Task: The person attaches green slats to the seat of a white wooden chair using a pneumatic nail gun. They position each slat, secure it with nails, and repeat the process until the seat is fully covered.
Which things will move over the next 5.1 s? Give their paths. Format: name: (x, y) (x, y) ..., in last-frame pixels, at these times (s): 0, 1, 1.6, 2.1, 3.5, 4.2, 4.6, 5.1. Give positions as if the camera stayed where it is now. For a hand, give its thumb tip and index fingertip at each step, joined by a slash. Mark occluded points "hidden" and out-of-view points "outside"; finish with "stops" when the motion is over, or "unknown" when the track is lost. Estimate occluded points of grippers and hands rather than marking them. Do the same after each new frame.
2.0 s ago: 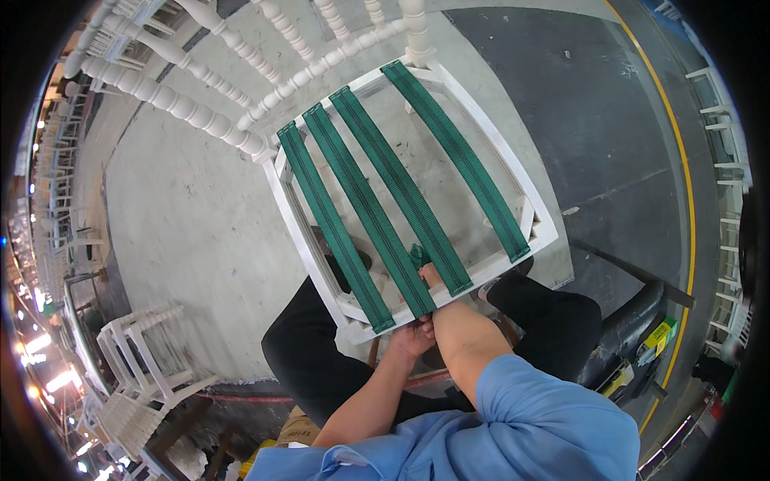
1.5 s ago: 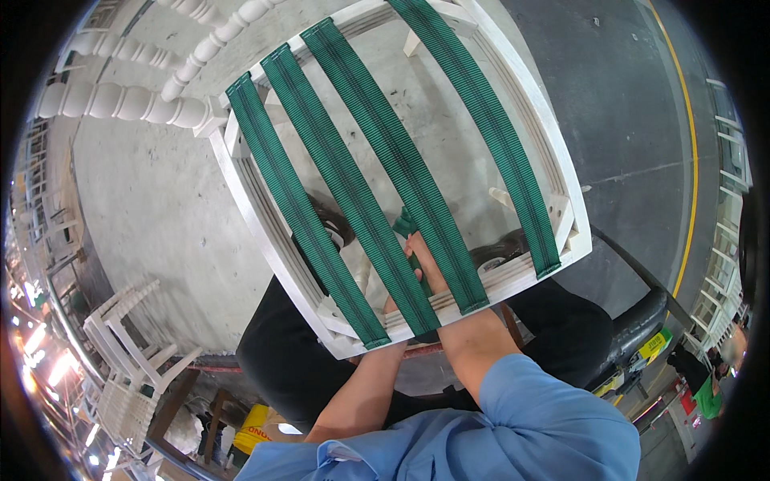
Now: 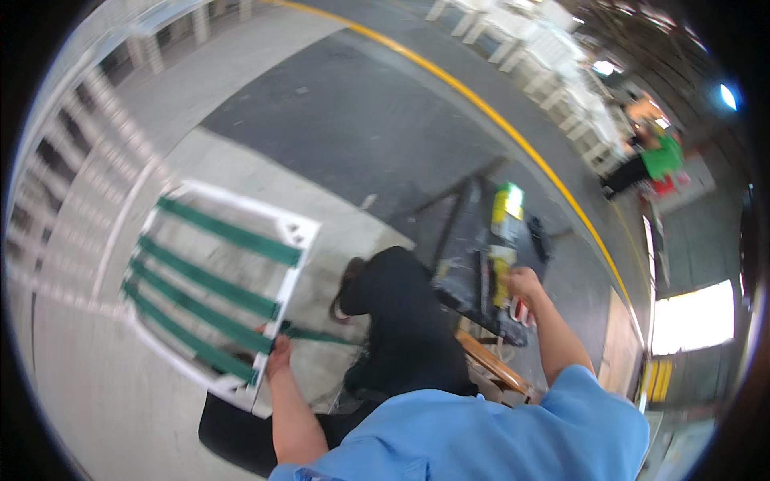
white wooden chair: (180, 271) (181, 265) (182, 265) (168, 258) stops
yellow pneumatic staple gun: (498, 274) (296, 336) (290, 343) (302, 341) (330, 368) (320, 368) (316, 366) (318, 362)
green webbing strap: (199, 308) (203, 293) (209, 288) (207, 288) (195, 306) stops
bunch of silver staple strips: hidden hidden hidden hidden (507, 222) (504, 236) (508, 242) (508, 242)
left hand: (253, 327)/(259, 324) (257, 321)/(265, 317) (260, 317)/(270, 313) (287, 315)/(300, 312) (343, 382)/(322, 350) (329, 384)/(311, 355) (328, 382)/(310, 353) (330, 375)/(313, 344)
right hand: (501, 277)/(506, 280) (283, 350)/(292, 340) (279, 356)/(288, 345) (288, 351)/(297, 343) (500, 228)/(513, 230) (494, 227)/(511, 228) (520, 243)/(528, 247) (506, 253)/(513, 256)

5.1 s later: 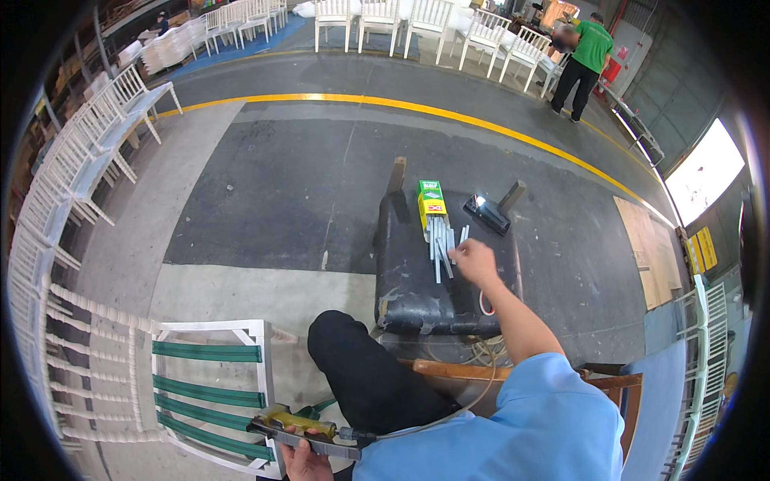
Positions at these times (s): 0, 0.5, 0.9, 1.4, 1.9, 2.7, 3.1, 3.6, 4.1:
yellow pneumatic staple gun: (301, 430) (301, 431) (299, 429) (304, 424) (309, 419) (317, 407) (276, 373) (274, 403) (286, 389)
single silver staple strip: (463, 237) (465, 238) (466, 245) (472, 248) (292, 428) hidden hidden hidden hidden
left hand: (304, 441)/(289, 419) (305, 441)/(289, 419) (305, 441)/(285, 417) (276, 432)/(306, 414) (331, 424)/(301, 406) (314, 421)/(306, 397) (323, 421)/(323, 407) (284, 428)/(281, 413) (297, 414)/(291, 418)
right hand: (450, 254)/(462, 251) (468, 235)/(477, 235) (477, 248)/(476, 237) (468, 246)/(468, 236) (302, 430)/(292, 423) (292, 376)/(301, 407) (260, 338)/(270, 360) (274, 406)/(272, 394) (274, 394)/(274, 387)

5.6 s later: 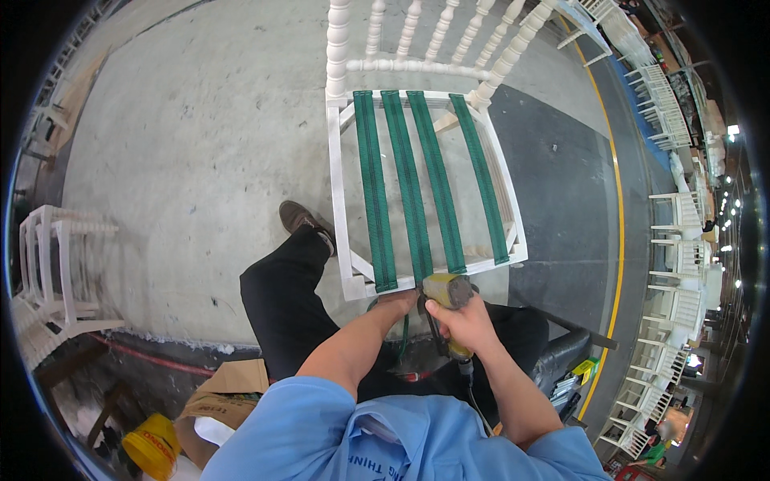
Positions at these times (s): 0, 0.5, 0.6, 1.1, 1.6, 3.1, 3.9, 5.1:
yellow pneumatic staple gun: (449, 307) (481, 309) (476, 306) (461, 300) (449, 302) hidden hidden (550, 387)
green webbing strap: (410, 186) (413, 183) (411, 183) (409, 180) (409, 182) (401, 188) (400, 201) (378, 212)
red-handled scissors: hidden hidden hidden hidden hidden hidden (545, 362) (533, 436)
left hand: (421, 286)/(414, 281) (423, 272)/(423, 279) (421, 243)/(424, 252) (418, 235)/(422, 245) (419, 237)/(424, 251) (415, 290)/(407, 278) (410, 289)/(409, 297) (454, 290)/(454, 273)
right hand: (427, 304)/(432, 300) (459, 303)/(458, 300) (452, 300)/(452, 297) (439, 298)/(443, 293) (427, 301)/(434, 294) (512, 423)/(516, 425) (511, 348)/(527, 322) (524, 430)/(531, 432)

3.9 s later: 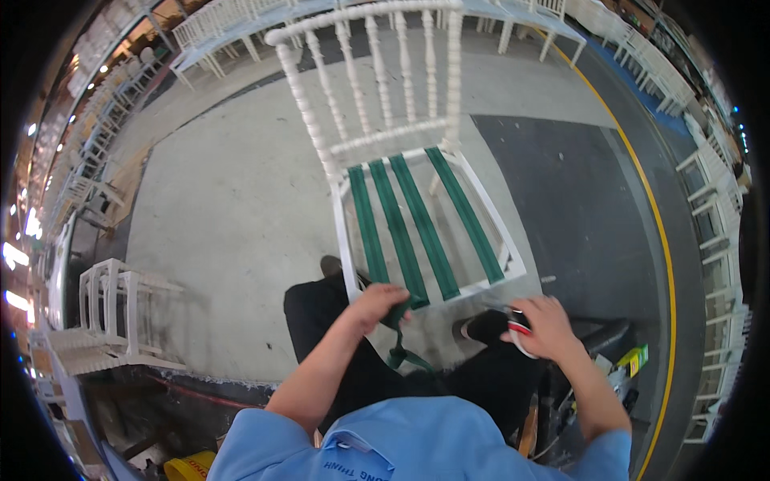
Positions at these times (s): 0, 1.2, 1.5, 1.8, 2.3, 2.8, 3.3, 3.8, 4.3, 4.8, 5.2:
green webbing strap: (397, 231) (384, 244) stops
green webbing strap: hidden (447, 299) (447, 313) (431, 336) (439, 285) (438, 310) (442, 303) (433, 265) (434, 268) (419, 286) (420, 280)
red-handled scissors: (517, 325) (571, 443) stops
left hand: (408, 295)/(411, 304) (459, 298)/(458, 284) (453, 308)/(448, 301) (435, 327)/(431, 325) (437, 274)/(441, 273) (432, 280)/(435, 286) (440, 268)/(439, 261) (423, 211)/(418, 200) (427, 202)/(421, 181) (416, 202)/(413, 182) (416, 201)/(413, 180)
right hand: (515, 338)/(526, 309) (570, 442)/(580, 444) (583, 409)/(595, 405) (517, 327)/(517, 325) (459, 320)/(455, 310) (454, 290)/(455, 279) (453, 265)/(451, 258) (433, 189)/(433, 189) (429, 181)/(429, 182) (598, 346)/(596, 348) (576, 391)/(584, 394)

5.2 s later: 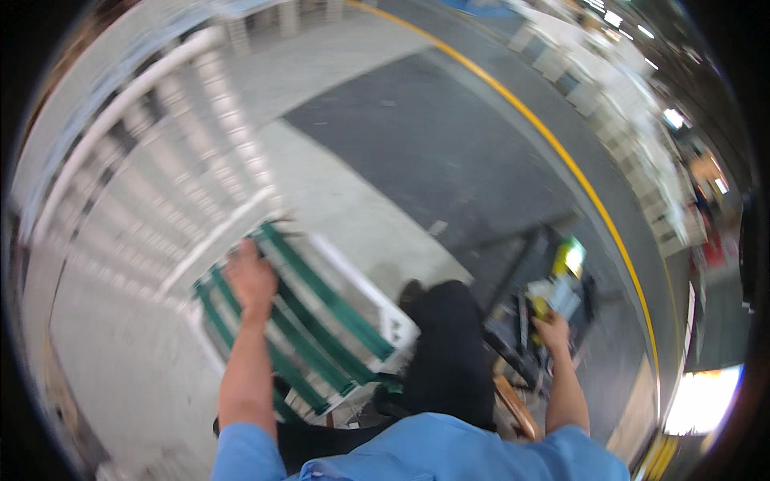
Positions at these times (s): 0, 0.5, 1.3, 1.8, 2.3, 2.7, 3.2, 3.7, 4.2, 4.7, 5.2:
yellow pneumatic staple gun: (538, 309) (511, 268) (267, 244) (263, 248) (257, 252) (253, 257) (256, 250) (540, 274) (536, 312) (535, 303) (540, 313)
green webbing strap: (319, 327) (323, 312) (326, 304) (326, 306) (326, 305) (328, 306) (327, 303) (323, 312) (305, 308) (303, 295) (283, 292)
left hand: (263, 262)/(248, 242) (271, 258)/(252, 238) (275, 259)/(256, 237) (271, 258)/(252, 253) (265, 258)/(260, 257) (264, 258)/(259, 257) (270, 256)/(261, 257) (259, 241)/(265, 241) (353, 365)/(365, 365) (356, 353)/(368, 355) (332, 342)/(343, 343)
right hand: (535, 320)/(543, 314) (494, 269)/(495, 243) (255, 238)/(264, 239) (254, 241)/(263, 242) (251, 247)/(260, 246) (250, 250)/(260, 250) (257, 242)/(266, 243) (529, 254)/(528, 246) (531, 290)/(527, 296) (537, 279)/(535, 284) (554, 272)/(574, 271)

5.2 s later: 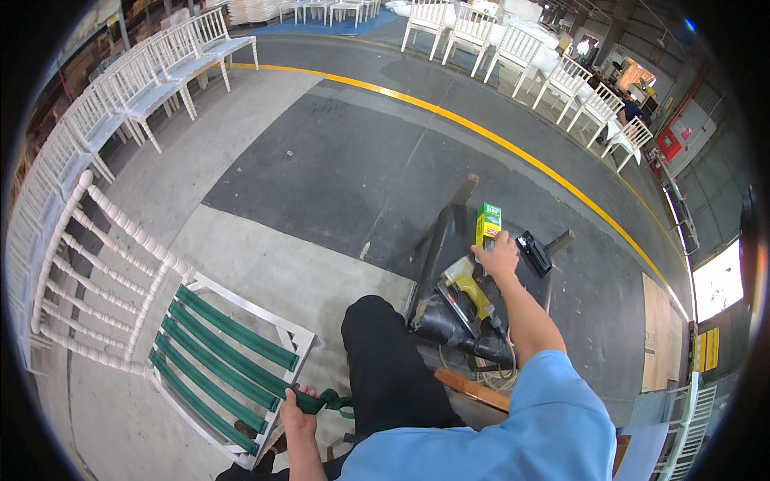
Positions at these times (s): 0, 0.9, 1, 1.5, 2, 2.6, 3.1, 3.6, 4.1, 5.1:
white wooden chair: (192, 343) (192, 343) (192, 343) (192, 343) (206, 353) (198, 346) stops
yellow pneumatic staple gun: (466, 292) (466, 292) (466, 292) (466, 292) (466, 292) (466, 292) (466, 292) (432, 300) (307, 372) (307, 379)
green webbing strap: (235, 356) (244, 343) (245, 342) (253, 342) (267, 362) (260, 348) (239, 349) (247, 335) (256, 324) (254, 322)
left hand: (283, 386)/(296, 385) (334, 386)/(347, 389) (337, 387)/(346, 390) (314, 395)/(328, 389) (301, 390)/(301, 381) (301, 370)/(303, 366) (291, 373)/(291, 370) (283, 370)/(285, 359) (284, 367)/(286, 359) (295, 365)/(305, 358)
right hand: (476, 246)/(498, 236) (305, 398)/(317, 392) (304, 398)/(316, 392) (326, 398)/(332, 389) (332, 390)/(335, 376) (336, 391)/(329, 369) (475, 296)/(485, 280) (421, 312)/(417, 284) (295, 383)/(300, 370) (294, 390)/(300, 377)

